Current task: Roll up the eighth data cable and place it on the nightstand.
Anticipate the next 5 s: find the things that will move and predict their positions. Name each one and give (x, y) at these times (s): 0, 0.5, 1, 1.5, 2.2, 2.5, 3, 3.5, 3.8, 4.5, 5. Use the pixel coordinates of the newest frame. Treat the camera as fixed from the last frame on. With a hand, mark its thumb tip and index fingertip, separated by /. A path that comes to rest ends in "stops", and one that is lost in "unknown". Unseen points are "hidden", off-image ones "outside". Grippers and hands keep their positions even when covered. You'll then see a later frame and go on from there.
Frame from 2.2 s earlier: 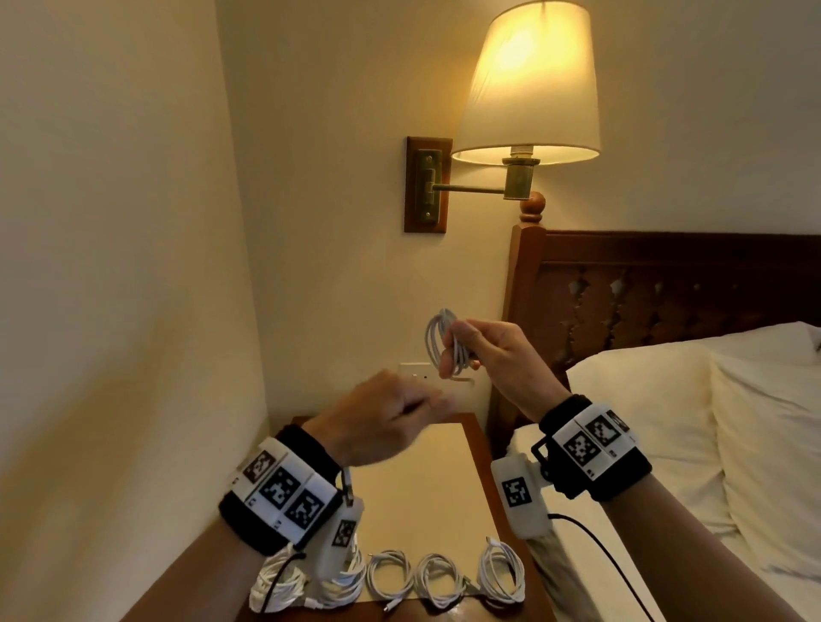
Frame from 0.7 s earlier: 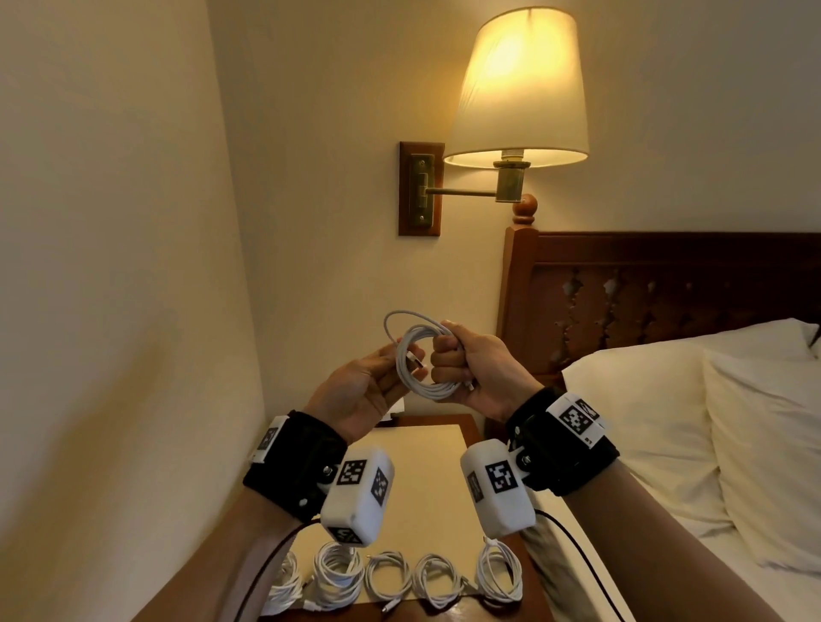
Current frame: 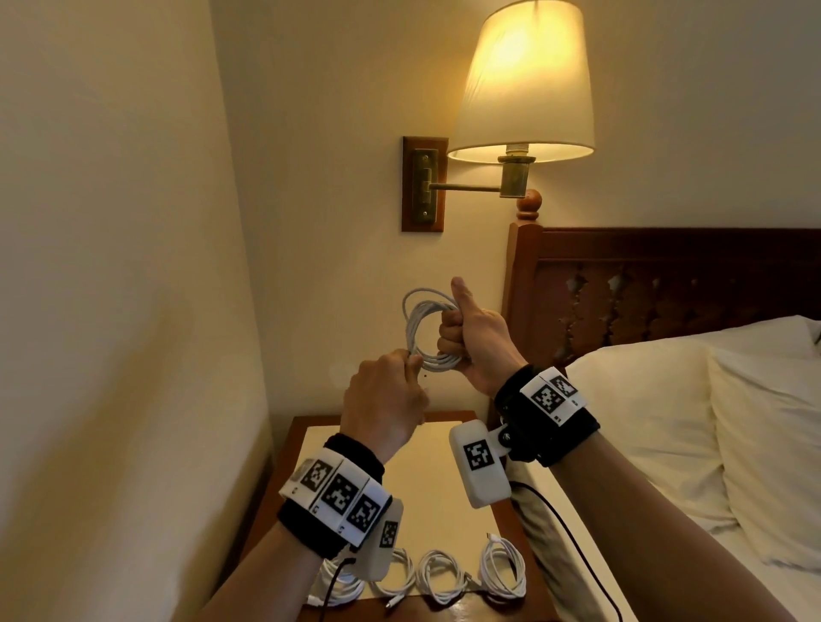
grey-white data cable: (430, 332) (429, 321) (427, 327) (438, 318) (415, 333) (430, 331) (419, 342) (430, 343) (438, 348) (433, 352) (441, 358)
left hand: (417, 350)/(422, 374) (420, 394)/(422, 418) (390, 362)/(410, 359) (411, 360)/(428, 376) (384, 332)/(386, 319) (401, 343)/(425, 330) (405, 330)/(420, 324) (421, 341)/(410, 366) (428, 356)/(442, 356) (445, 377)/(413, 379) (413, 356)/(417, 359)
right hand: (456, 282)/(455, 318) (451, 262)/(453, 297) (454, 297)/(436, 314) (468, 290)/(464, 300) (451, 322)/(433, 332) (461, 316)/(443, 332) (439, 309)/(429, 340) (458, 309)/(444, 330) (454, 308)/(442, 332) (457, 322)/(444, 345) (465, 324)/(452, 348)

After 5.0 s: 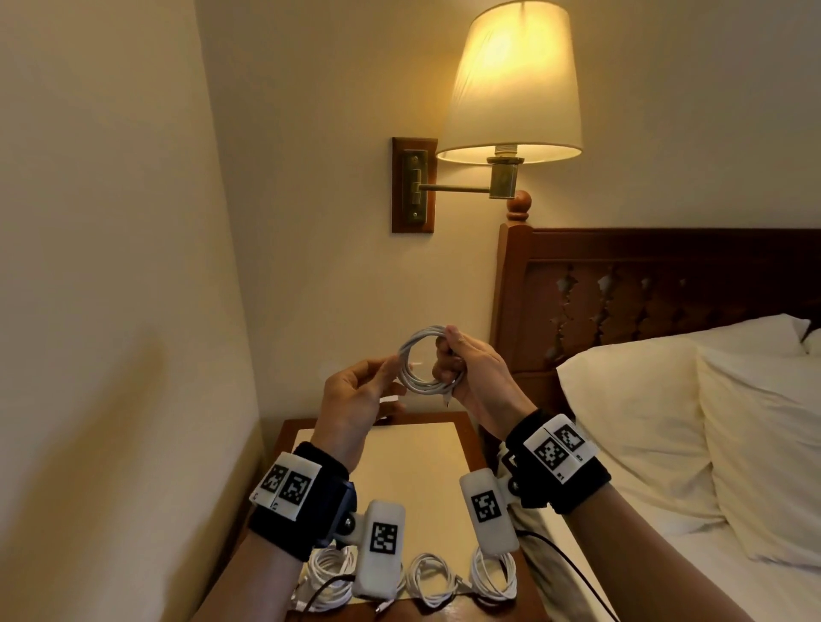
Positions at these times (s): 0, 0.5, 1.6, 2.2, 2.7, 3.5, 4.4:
grey-white data cable: (428, 360) (433, 366) (421, 365) (416, 358) (423, 356) (411, 383) (410, 448)
left hand: (399, 358)/(404, 362) (393, 368)/(397, 363) (401, 374)/(432, 379) (406, 362)/(410, 366) (397, 363)/(403, 360) (390, 391)/(407, 391) (388, 439)/(393, 442)
right hand: (453, 326)/(439, 350) (455, 336)/(435, 351) (444, 318)/(426, 352) (433, 327)/(422, 349) (426, 335)/(429, 350) (433, 378)/(424, 373) (428, 443)/(424, 438)

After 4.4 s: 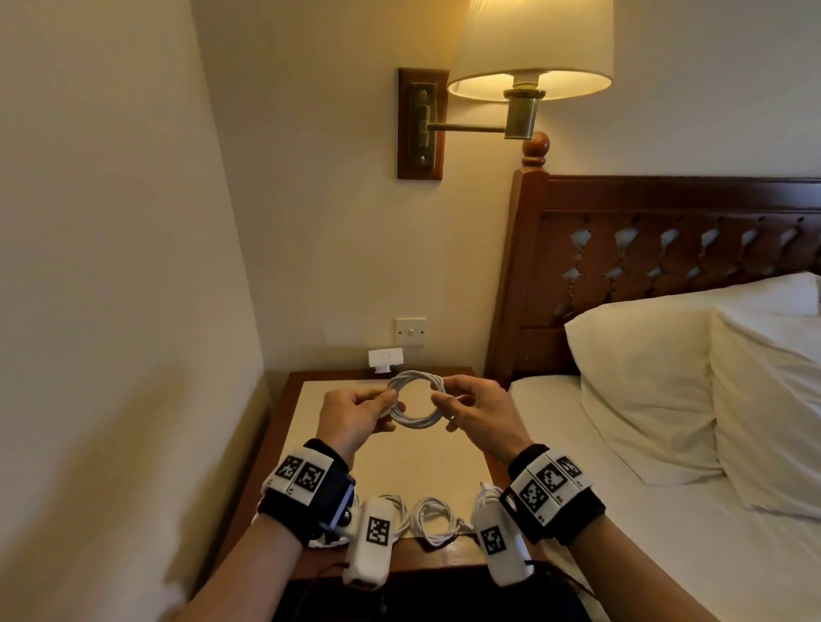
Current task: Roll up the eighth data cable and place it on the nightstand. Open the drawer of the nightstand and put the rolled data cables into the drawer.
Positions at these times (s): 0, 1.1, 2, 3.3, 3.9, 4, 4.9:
grey-white data cable: (416, 399) (396, 473) stops
wooden nightstand drawer: hidden hidden hidden (385, 610) (384, 613) (383, 618) outside
left hand: (394, 390)/(398, 393) (380, 461)/(375, 474) (378, 518)/(372, 546) outside outside/(394, 617) outside outside
right hand: (434, 394)/(430, 389) outside outside outside outside outside outside

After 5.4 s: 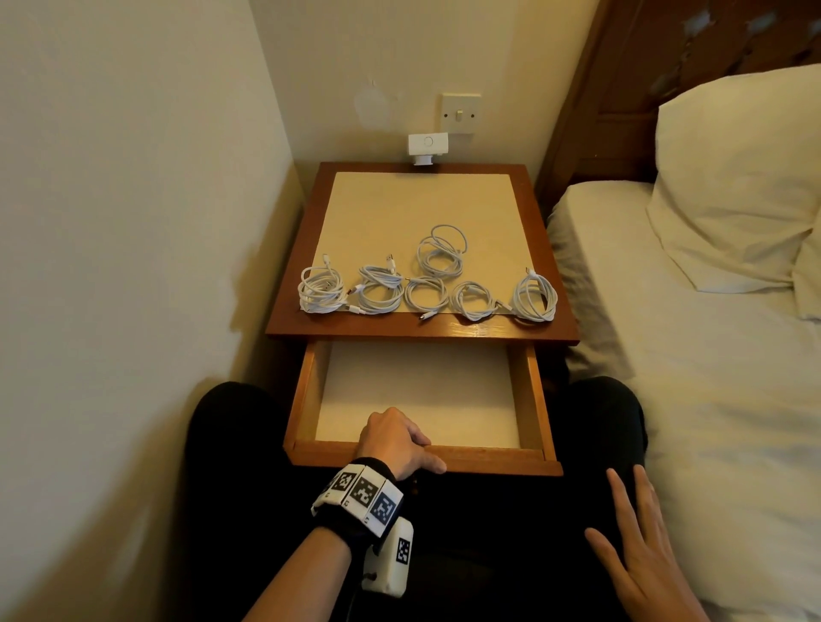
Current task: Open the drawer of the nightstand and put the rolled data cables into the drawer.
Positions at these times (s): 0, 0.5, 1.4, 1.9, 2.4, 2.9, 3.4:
large coiled white cable: (534, 296) (534, 296) (537, 301) (488, 353) (418, 365) (417, 361) (422, 358)
small coiled white cable: (475, 301) (475, 301) (475, 304) (395, 368) (377, 361) (364, 356) hidden
left hand: (448, 461)/(428, 441) (465, 354)/(453, 369) (463, 313)/(462, 330) (376, 384)/(370, 384) unknown
right hand: (596, 533)/(615, 462) (593, 422)/(587, 409) (541, 301)/(555, 319) (505, 358)/(504, 358) (432, 368)/(429, 367) (437, 367)/(444, 371) (447, 282)/(454, 309)

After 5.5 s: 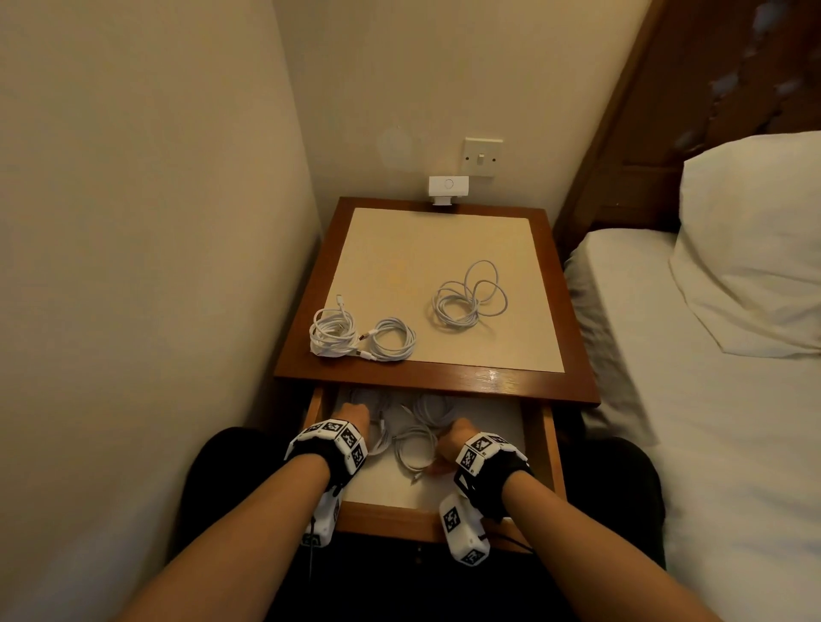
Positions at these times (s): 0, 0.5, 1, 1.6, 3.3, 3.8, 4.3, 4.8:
coiled white cable: (390, 340) (390, 340) (390, 340) (398, 333) (412, 480) stops
coiled white cable: (332, 327) (332, 327) (332, 327) (333, 315) (361, 480) (351, 478) stops
left hand: (354, 430)/(350, 422) (361, 423)/(357, 414) (321, 293)/(304, 325) (321, 310)/(317, 319) (361, 465)/(342, 448) (335, 350)/(323, 366) (307, 364)/(304, 340) (291, 402)/(276, 392)
right hand: (427, 453)/(435, 445) (437, 437)/(441, 436) (407, 323)/(425, 350) (412, 331)/(419, 345) (434, 471)/(439, 454) (408, 388)/(408, 398) (354, 337)/(371, 351) (355, 343)/(370, 351)

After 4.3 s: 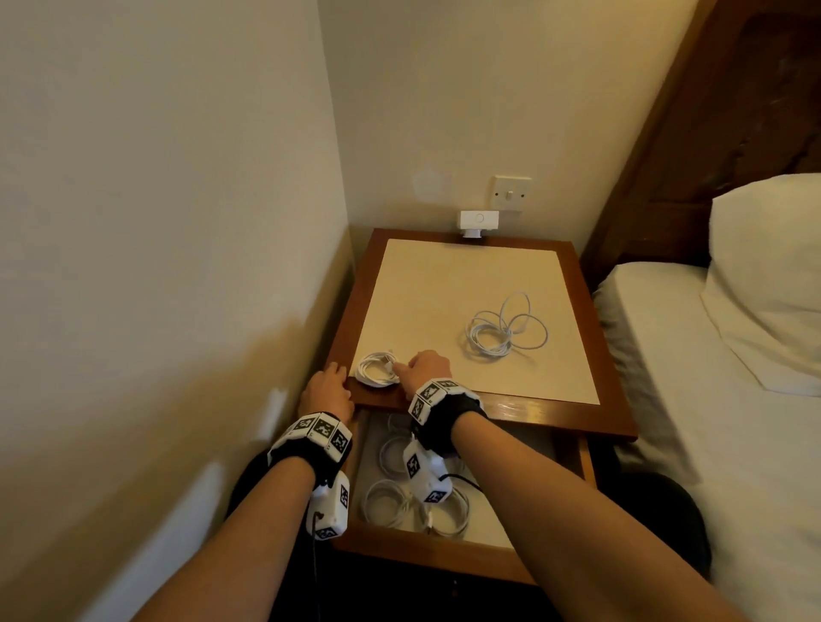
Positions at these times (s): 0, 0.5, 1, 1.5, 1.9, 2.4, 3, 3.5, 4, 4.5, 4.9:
grey-white data cable: (500, 331) (500, 331) (500, 331) (500, 331) (500, 331) (500, 331) (500, 331) (498, 331) (520, 303) (569, 106) (525, 58)
coiled bright white cable: (377, 371) (380, 376) (495, 472) (510, 446) (518, 440) (517, 440) (525, 447) (525, 447) (525, 447) hidden hidden
left hand: (345, 388)/(342, 364) (332, 424)/(317, 414) (319, 483)/(304, 449) (314, 489)/(303, 454) (315, 486)/(304, 452) (316, 490)/(305, 455) (318, 492)/(306, 456) (304, 513)/(296, 467) (342, 515)/(326, 511) (622, 184)/(611, 88) outside
right hand: (391, 363)/(407, 377) (392, 369)/(407, 377) (507, 467)/(504, 467) (519, 452)/(519, 453) (535, 438)/(541, 449) (531, 442)/(533, 444) (512, 416)/(508, 422) (533, 343)/(542, 347) (536, 236)/(527, 247) outside outside

